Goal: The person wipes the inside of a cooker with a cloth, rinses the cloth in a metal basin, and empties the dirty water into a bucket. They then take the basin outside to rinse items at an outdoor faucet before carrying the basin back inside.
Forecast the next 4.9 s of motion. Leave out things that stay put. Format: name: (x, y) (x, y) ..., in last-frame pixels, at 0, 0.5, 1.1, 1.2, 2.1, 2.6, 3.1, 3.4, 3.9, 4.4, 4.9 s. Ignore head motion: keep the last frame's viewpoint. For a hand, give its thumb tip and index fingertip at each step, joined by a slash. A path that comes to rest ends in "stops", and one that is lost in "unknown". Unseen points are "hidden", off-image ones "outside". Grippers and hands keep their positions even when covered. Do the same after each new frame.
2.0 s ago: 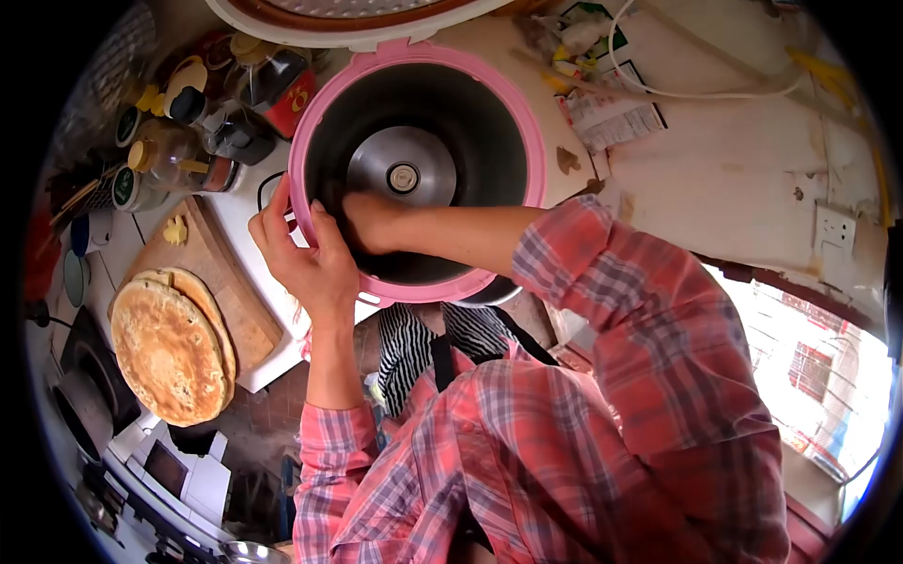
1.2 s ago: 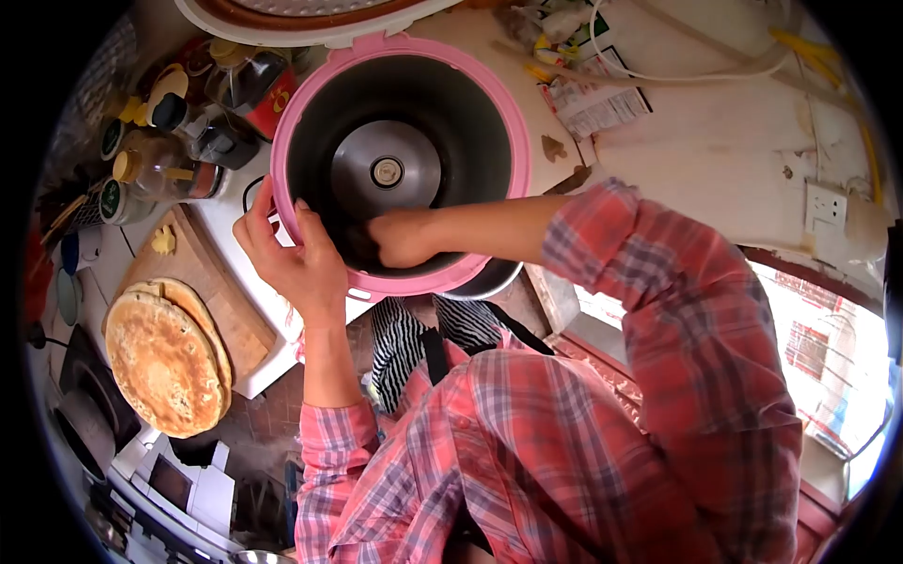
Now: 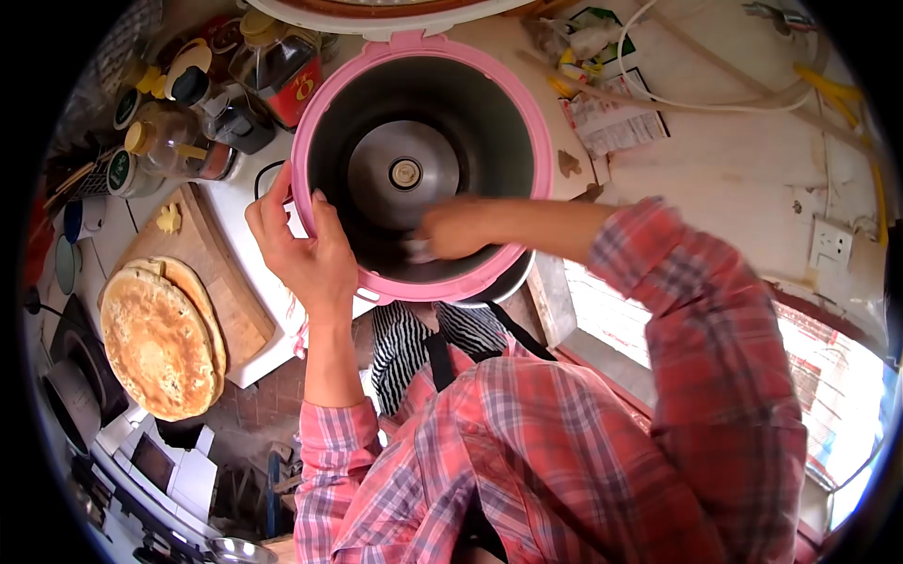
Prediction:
pink and white rice cooker: (422, 169) (416, 167) (413, 169) (414, 167) (407, 166) (415, 170) (428, 172) (455, 195) (489, 202) (489, 202) (435, 166)
grayish wiping cloth: (418, 248) hidden hidden hidden hidden (406, 242) (352, 177) (449, 205) (495, 273) (419, 159) (348, 116)
left hand: (317, 198)/(295, 167) (315, 198)/(293, 169) (318, 193)/(295, 164) (317, 194)/(295, 165) (315, 196)/(292, 162) (318, 196)/(294, 168) (320, 190)/(292, 171) (340, 250)/(337, 210) (465, 308)/(457, 283) (371, 288)/(343, 270) (323, 215)/(310, 180)
right hand: (417, 260)/(435, 240) (427, 250)/(433, 244) (455, 238)/(456, 229) (403, 246)/(409, 243) (447, 126)/(419, 121) (431, 252)/(434, 242) (355, 157)/(334, 153) (523, 166)/(456, 151) (540, 244)/(509, 228) (434, 135)/(418, 115) (347, 104)/(344, 107)

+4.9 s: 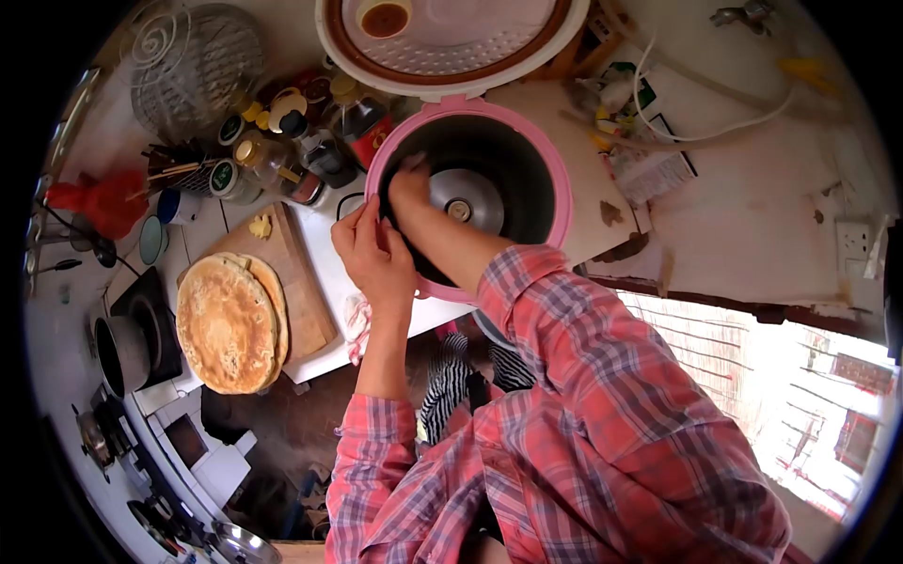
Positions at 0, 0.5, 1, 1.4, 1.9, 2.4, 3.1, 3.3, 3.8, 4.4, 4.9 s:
pink and white rice cooker: (468, 197) (469, 202) (469, 202) (465, 199) (462, 196) (462, 191) (460, 189) (454, 189) (432, 233) stops
grayish wiping cloth: (412, 164) (482, 271) (530, 244) (512, 321) (511, 314) (505, 320) (575, 322) (580, 315) (538, 288) (536, 293) (530, 304)
left hand: (384, 225)/(376, 198) (384, 225)/(375, 201) (387, 226)/(379, 202) (390, 226)/(380, 202) (388, 227)/(380, 201) (386, 227)/(377, 198) (384, 225)/(376, 197) (387, 221)/(375, 202) (545, 340)/(539, 330) (530, 312)/(528, 305) (516, 295)/(525, 288)
right hand: (411, 154)/(410, 156) (496, 285)/(501, 274) (556, 281)/(530, 283) (536, 332)/(514, 325) (524, 331)/(521, 319) (518, 340)/(520, 328) (585, 327)/(582, 309) (592, 318)/(588, 304) (555, 291)/(550, 280) (535, 296)/(525, 282) (528, 304)/(527, 304)

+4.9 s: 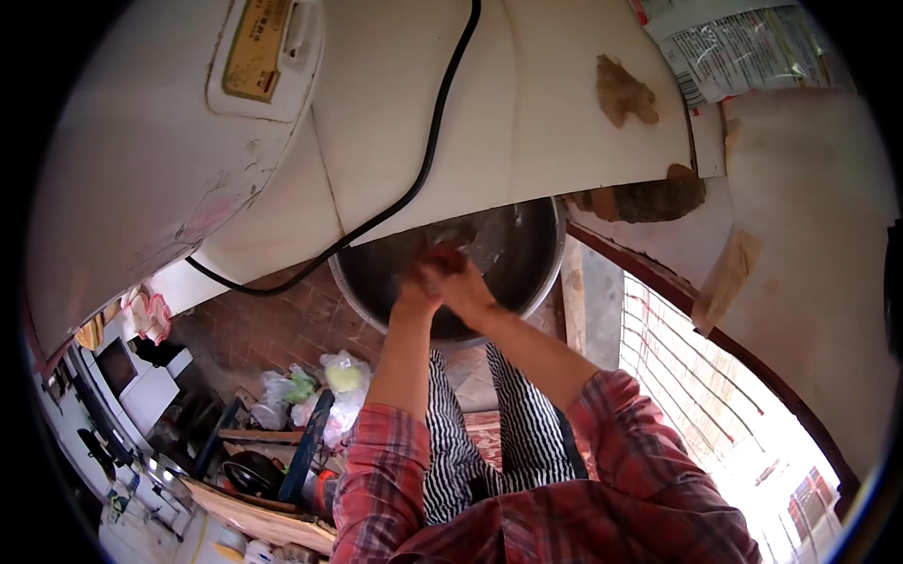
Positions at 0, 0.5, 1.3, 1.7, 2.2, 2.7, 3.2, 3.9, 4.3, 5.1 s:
grayish wiping cloth: (437, 262) (454, 242) (422, 256) (430, 258) (433, 255) (405, 277) (395, 275) (396, 265) (352, 253) (373, 378)
round metal basin: (449, 261) (449, 261) (449, 261) (449, 261) (449, 261) (449, 261) (449, 261) (449, 261) (451, 259) (499, 355)
left hand: (422, 241)/(441, 231) (436, 251)/(433, 246) (427, 258)/(438, 251) (405, 265)/(390, 251) (407, 245)/(406, 238) (388, 263)/(411, 249) (404, 261)/(400, 249) (410, 247)/(408, 257) (371, 247)/(354, 242) (392, 371)/(376, 351)
right hand: (422, 265)/(425, 263) (459, 227)/(467, 223) (413, 257)/(420, 247) (458, 247)/(460, 232) (439, 267)/(441, 253) (408, 313)/(406, 294) (465, 239)/(469, 220) (495, 252)/(500, 250) (527, 228)/(538, 220) (621, 358)/(620, 367)

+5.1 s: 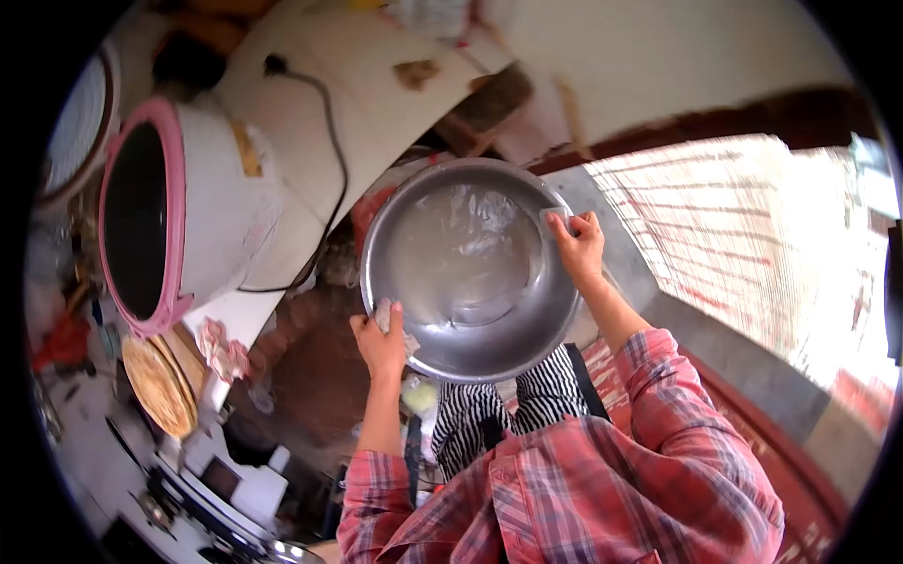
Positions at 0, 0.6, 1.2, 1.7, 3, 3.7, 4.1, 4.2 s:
grayish wiping cloth: (391, 323) (713, 286) (782, 282) (811, 265) (817, 342) (785, 432) (743, 486) (736, 494)
round metal basin: (471, 269) (727, 324) (763, 338) (788, 309) (799, 366) (770, 440) (730, 486) (725, 494)
small translucent plastic cup: (555, 220) (742, 361) (741, 394) (760, 360) (782, 390) (752, 455) (711, 494) (707, 501)
left hand: (398, 308)/(387, 306) (724, 290)/(708, 282) (781, 295)/(781, 275) (810, 278)/(806, 271) (816, 350)/(814, 344) (782, 438)/(781, 436) (742, 489)/(739, 488) (735, 497)/(732, 496)
right hand: (550, 218)/(565, 229) (745, 359)/(738, 365) (746, 396)/(734, 397) (765, 360)/(755, 361) (785, 391)/(779, 391) (753, 458)/(750, 453) (711, 497)/(710, 493) (706, 505)/(705, 500)

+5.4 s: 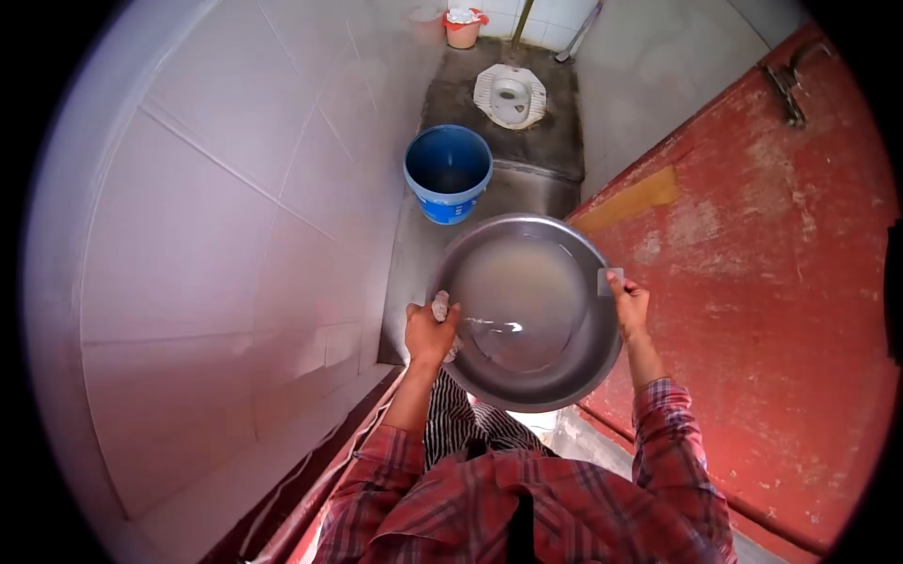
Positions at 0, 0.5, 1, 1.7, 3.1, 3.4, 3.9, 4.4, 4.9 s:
grayish wiping cloth: (443, 316) (421, 200) (408, 190) (429, 165) outside outside outside outside outside
round metal basin: (525, 312) (494, 199) (467, 143) (436, 89) outside outside outside outside outside
small translucent plastic cup: (610, 281) (553, 161) (486, 84) (394, 41) (367, 560) outside outside outside outside
left hand: (456, 306)/(441, 304) (431, 193)/(423, 205) (404, 171)/(404, 191) (427, 149)/(435, 158) outside outside outside outside outside
right hand: (610, 275)/(607, 283) (551, 151)/(559, 166) (478, 80)/(492, 85) (382, 42)/(389, 34) outside/(362, 553) outside outside outside outside

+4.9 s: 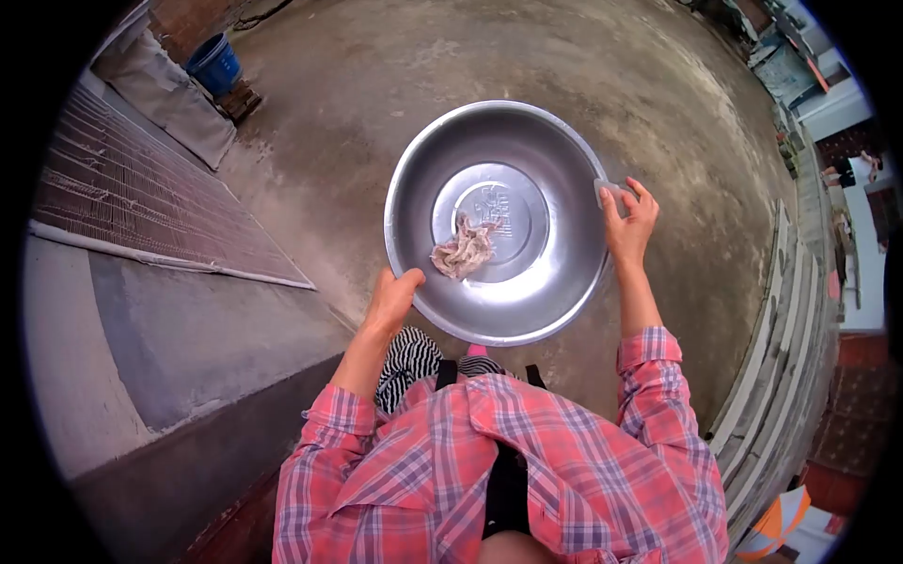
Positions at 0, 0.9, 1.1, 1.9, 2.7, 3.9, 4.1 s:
round metal basin: (498, 223) (308, 57) (296, 49) (242, 36) (212, 29) (185, 27) (185, 27)
small translucent plastic cup: (611, 195) (320, 22) (312, 34) (252, 4) outside (178, 29) (175, 36)
left hand: (423, 277)/(425, 273) (279, 92)/(280, 96) (274, 77)/(274, 80) (227, 55)/(229, 56) (210, 34)/(212, 36) (179, 26)/(176, 31) (174, 35)/(175, 37)
right hand: (607, 190)/(619, 191) (322, 17)/(321, 18) (313, 29)/(312, 30) (254, 2)/(249, 8) outside/(211, 2) (179, 29)/(181, 29) (170, 30)/(172, 33)

